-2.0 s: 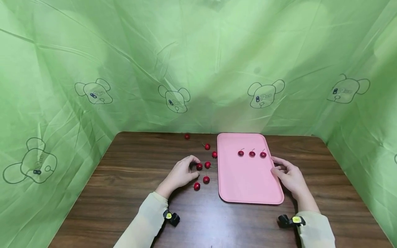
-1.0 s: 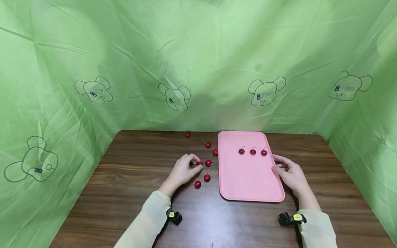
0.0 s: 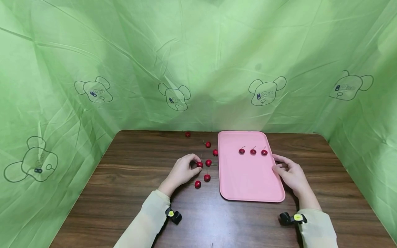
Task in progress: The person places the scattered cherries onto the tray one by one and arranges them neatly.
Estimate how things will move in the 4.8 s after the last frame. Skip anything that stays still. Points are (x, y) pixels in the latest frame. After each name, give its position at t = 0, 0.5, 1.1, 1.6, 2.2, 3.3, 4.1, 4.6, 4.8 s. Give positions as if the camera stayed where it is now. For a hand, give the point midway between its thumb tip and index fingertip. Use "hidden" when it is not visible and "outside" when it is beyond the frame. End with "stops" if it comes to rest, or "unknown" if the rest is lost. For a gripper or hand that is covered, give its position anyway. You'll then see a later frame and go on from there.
red cherry: (200, 165) (200, 165) (198, 162) (202, 152) (218, 141) (230, 146) (230, 150) stops
left hand: (199, 167) (199, 167) (198, 165) (203, 153) (218, 142) (230, 148) (230, 152) stops

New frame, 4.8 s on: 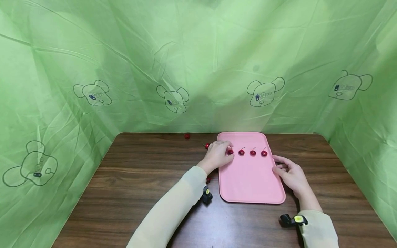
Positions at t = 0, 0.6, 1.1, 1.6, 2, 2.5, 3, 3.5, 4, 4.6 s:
left hand: (232, 152) (231, 152) (226, 145) (210, 146) (198, 154) (191, 168) (191, 188) (195, 190) (199, 187) (198, 188)

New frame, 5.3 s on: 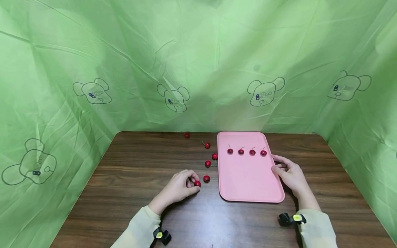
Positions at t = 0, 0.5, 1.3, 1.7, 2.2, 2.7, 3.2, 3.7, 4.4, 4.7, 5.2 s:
red cherry: (197, 183) (198, 183) (198, 179) (199, 176) (214, 168) (235, 159) (248, 153) (257, 153) (267, 163) (268, 165) (269, 167)
left hand: (197, 187) (198, 187) (199, 182) (199, 179) (215, 171) (236, 161) (250, 154) (260, 155) (268, 163) (270, 167) (271, 169)

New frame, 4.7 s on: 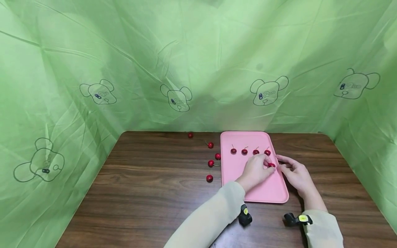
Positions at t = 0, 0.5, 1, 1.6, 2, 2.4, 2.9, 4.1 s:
left hand: (274, 167) (274, 169) (274, 169) (273, 166) (265, 158) (234, 143) (216, 152) (208, 177)

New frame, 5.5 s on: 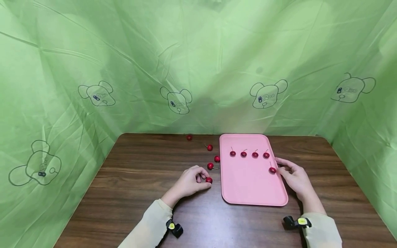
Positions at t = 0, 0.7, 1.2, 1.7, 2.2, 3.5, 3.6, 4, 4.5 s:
red cherry: (208, 180) (209, 180) (208, 180) (210, 179) (226, 171) (258, 164) (259, 165) (259, 167) (260, 170)
left hand: (209, 183) (209, 183) (208, 183) (210, 183) (226, 174) (260, 166) (261, 167) (260, 169) (261, 172)

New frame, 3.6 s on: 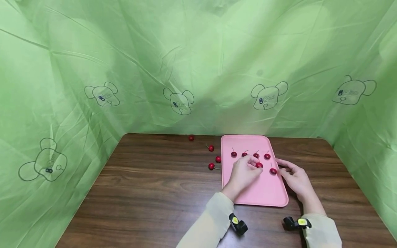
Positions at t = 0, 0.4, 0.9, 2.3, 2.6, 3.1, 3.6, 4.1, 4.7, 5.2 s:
left hand: (261, 167) (261, 170) (261, 172) (262, 170) (263, 170) (257, 165) (231, 158) (207, 156) (210, 162) (211, 164)

